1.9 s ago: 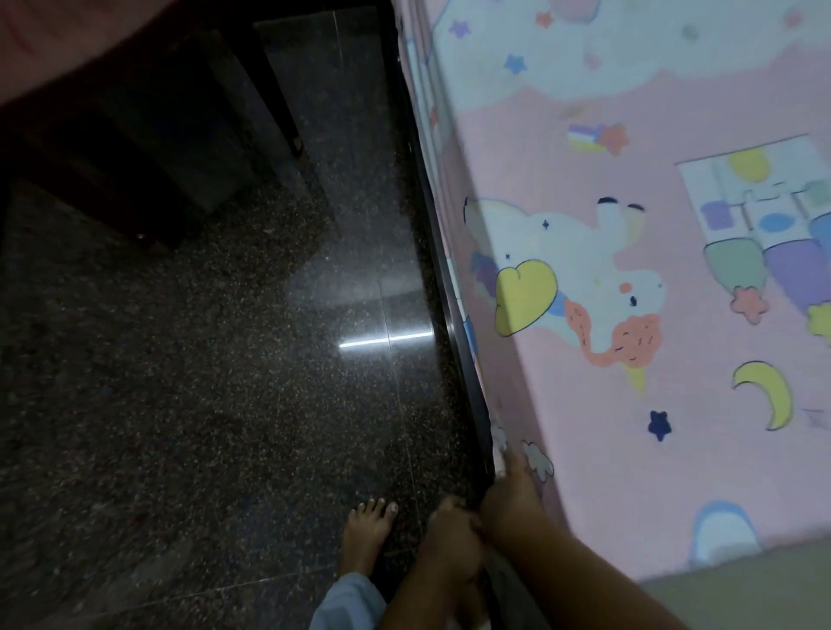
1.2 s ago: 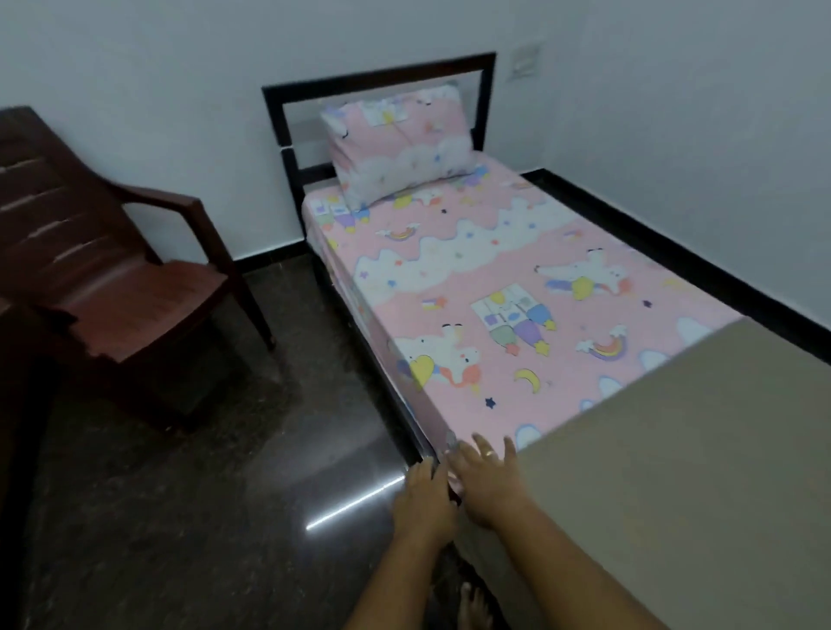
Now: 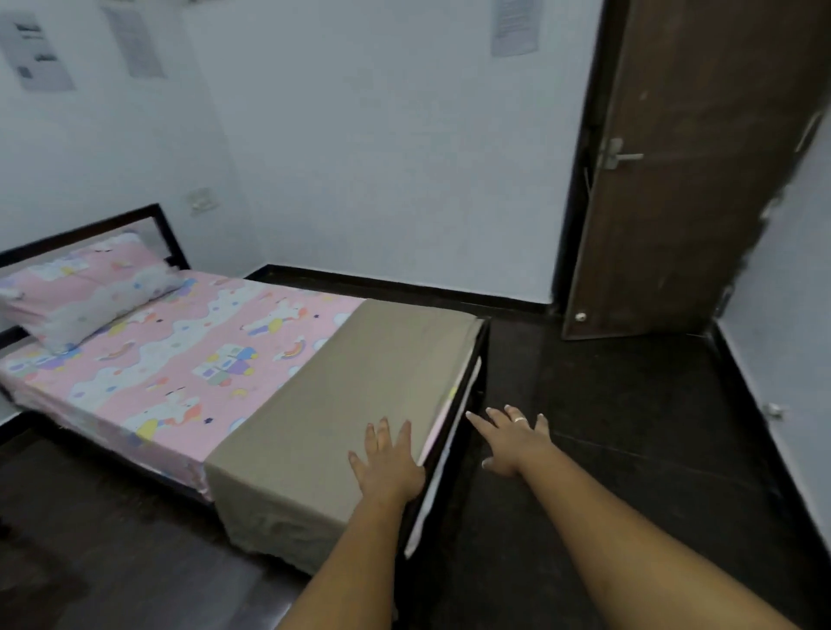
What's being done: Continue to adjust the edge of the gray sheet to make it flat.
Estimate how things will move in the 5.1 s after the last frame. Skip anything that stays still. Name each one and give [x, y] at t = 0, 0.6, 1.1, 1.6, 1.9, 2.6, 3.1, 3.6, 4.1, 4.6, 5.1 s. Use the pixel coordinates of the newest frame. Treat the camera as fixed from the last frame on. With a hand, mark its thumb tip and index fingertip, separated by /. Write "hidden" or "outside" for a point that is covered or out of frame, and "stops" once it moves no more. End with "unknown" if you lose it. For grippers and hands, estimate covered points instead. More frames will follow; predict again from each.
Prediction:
gray striped sheet: [357, 396] [357, 396] [357, 396] [357, 396] [357, 396] [374, 389] [380, 379] [372, 389] [376, 390] [377, 394] [379, 399]
left hand: [418, 463]/[403, 416] [455, 383]/[437, 352] [459, 343]/[439, 324] [474, 305]/[452, 296] [449, 317]/[430, 314] [424, 333]/[414, 336] [443, 325]/[444, 326] [410, 364]/[402, 368] [396, 383]/[385, 392] [382, 400]/[369, 412] [369, 423]/[357, 432]
right hand: [482, 458]/[469, 406] [506, 380]/[489, 347] [491, 332]/[472, 312] [494, 294]/[474, 285] [467, 306]/[450, 304] [450, 336]/[441, 343] [419, 325]/[406, 331] [429, 346]/[417, 353] [458, 380]/[449, 391] [434, 414]/[423, 429] [363, 392]/[349, 386]

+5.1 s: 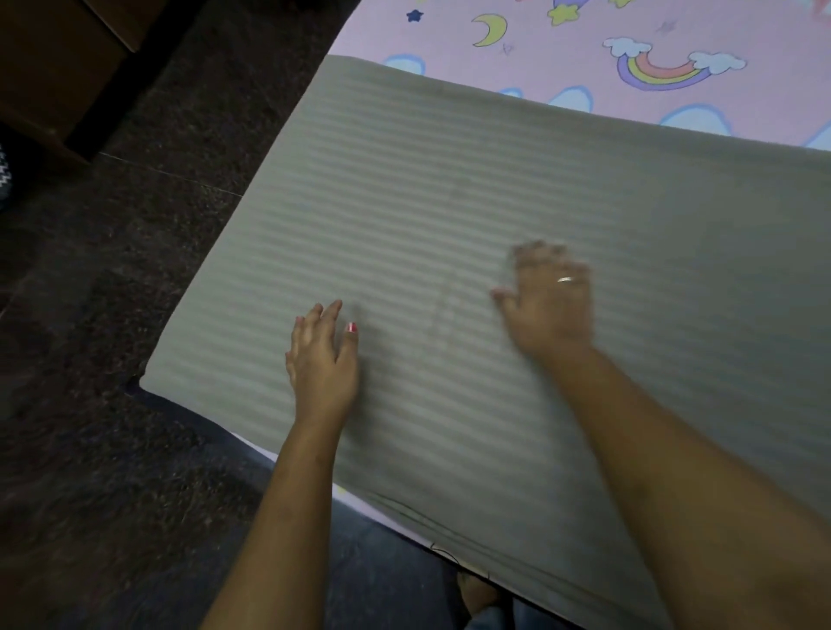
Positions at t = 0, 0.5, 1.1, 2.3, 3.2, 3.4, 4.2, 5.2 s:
gray striped sheet: [571, 331] [581, 339] [571, 341] [531, 316] [568, 339] [573, 344] [552, 299] [553, 290]
left hand: [346, 323]/[334, 298] [346, 268]/[332, 242] [265, 242]/[250, 222] [154, 237]/[147, 221] [195, 265]/[197, 251] [214, 281]/[214, 259] [454, 561]/[457, 476] [304, 469]/[307, 485]
right hand: [496, 290]/[521, 251] [414, 325]/[409, 300] [277, 296]/[291, 267] [165, 315]/[171, 296] [188, 344]/[197, 320] [227, 385]/[241, 353] outside/[441, 570] [319, 556]/[334, 475]

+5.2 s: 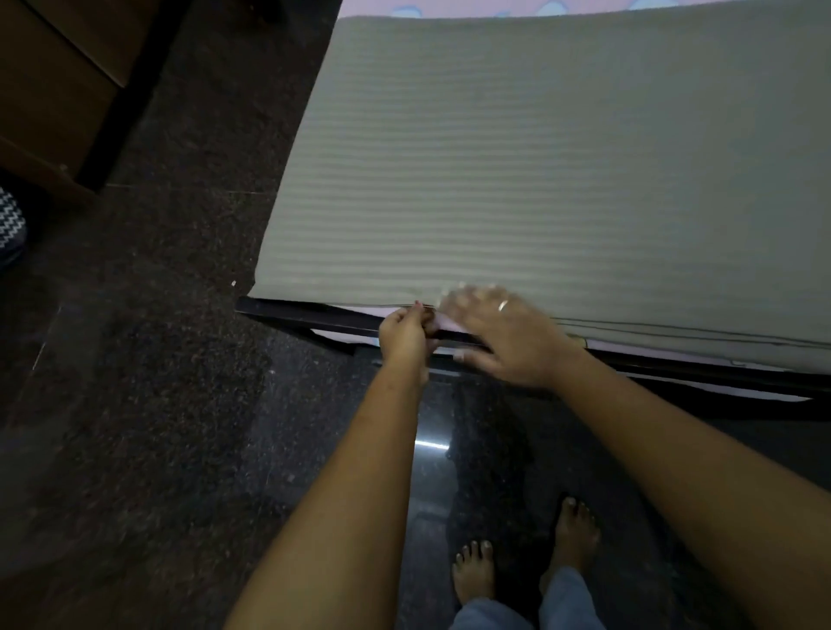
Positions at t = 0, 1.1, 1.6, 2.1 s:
gray striped sheet: [571, 162] [588, 167] [614, 163] [630, 180]
left hand: [420, 305]/[427, 310] [340, 312]/[332, 311] [582, 299]/[573, 259] [822, 383]/[826, 312]
right hand: [456, 347]/[446, 300] [486, 371]/[468, 315] [601, 293]/[611, 259] outside

